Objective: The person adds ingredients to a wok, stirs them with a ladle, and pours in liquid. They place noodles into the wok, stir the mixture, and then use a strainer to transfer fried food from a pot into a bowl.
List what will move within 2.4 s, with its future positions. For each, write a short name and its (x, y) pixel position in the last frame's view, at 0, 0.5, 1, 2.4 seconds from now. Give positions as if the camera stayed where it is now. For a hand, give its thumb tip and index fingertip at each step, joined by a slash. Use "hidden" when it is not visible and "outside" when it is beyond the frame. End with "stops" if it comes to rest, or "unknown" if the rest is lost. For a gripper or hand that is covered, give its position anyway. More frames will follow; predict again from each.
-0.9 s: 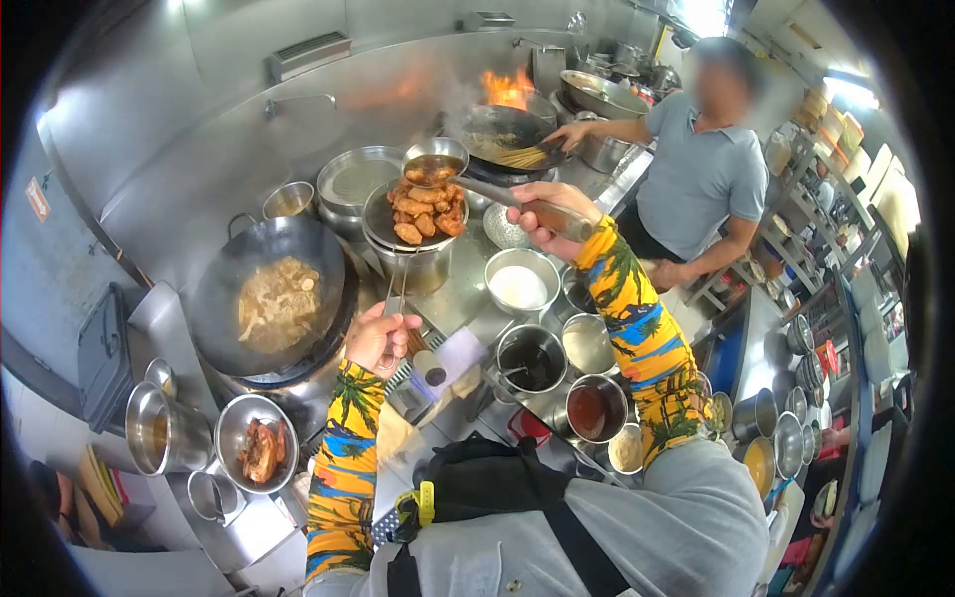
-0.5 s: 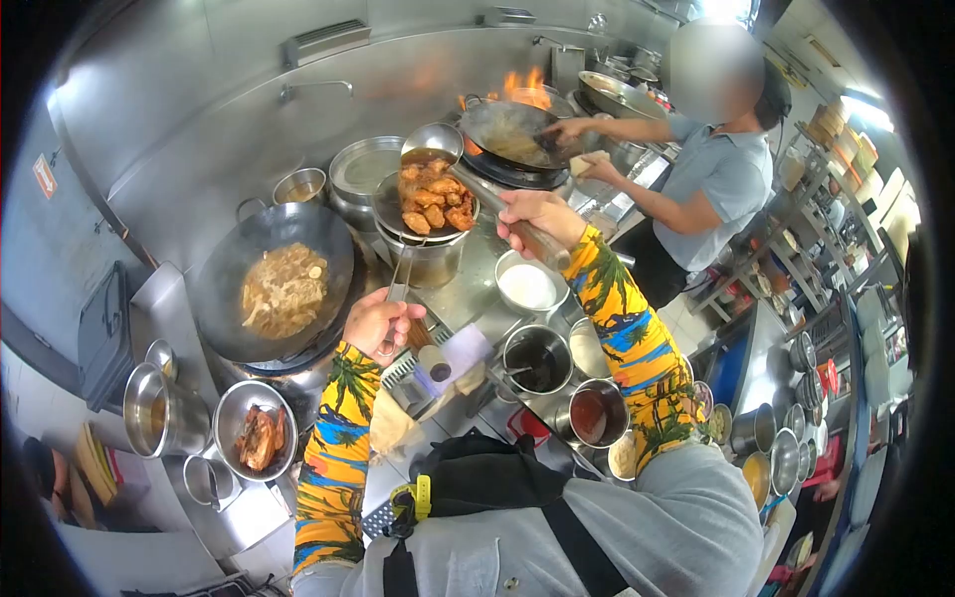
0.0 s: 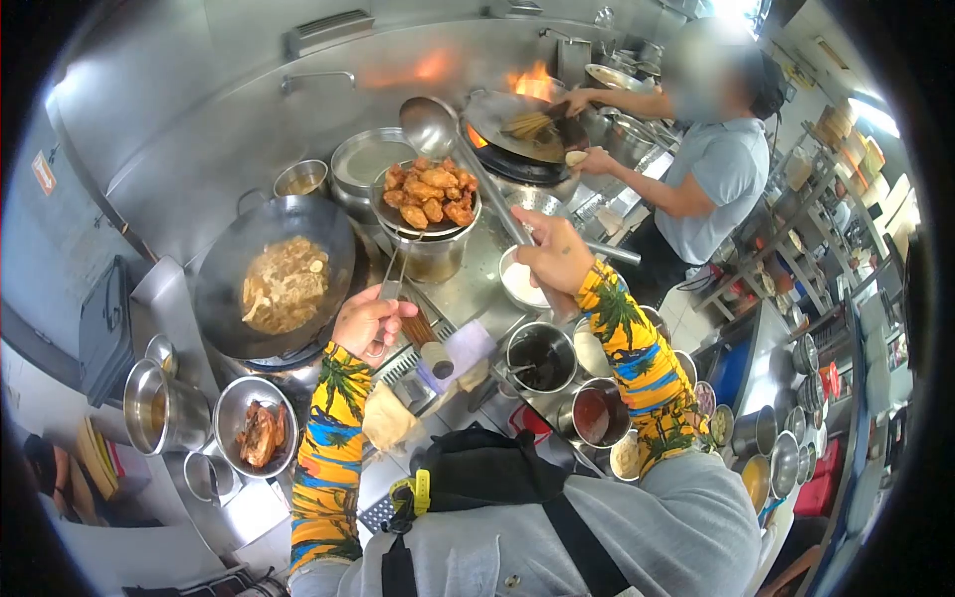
wire strainer with fried chicken: (424, 201) (429, 183) (426, 137) (404, 128)
long-handled steel ladle: (430, 128) (506, 142) (474, 185) (419, 196)
left hand: (395, 303)/(402, 297) (370, 302)/(381, 286) (347, 273)/(361, 251) (350, 235)/(360, 230)
right hand: (522, 250)/(517, 214) (584, 224)/(572, 210) (546, 254)/(526, 222) (512, 190)/(496, 198)

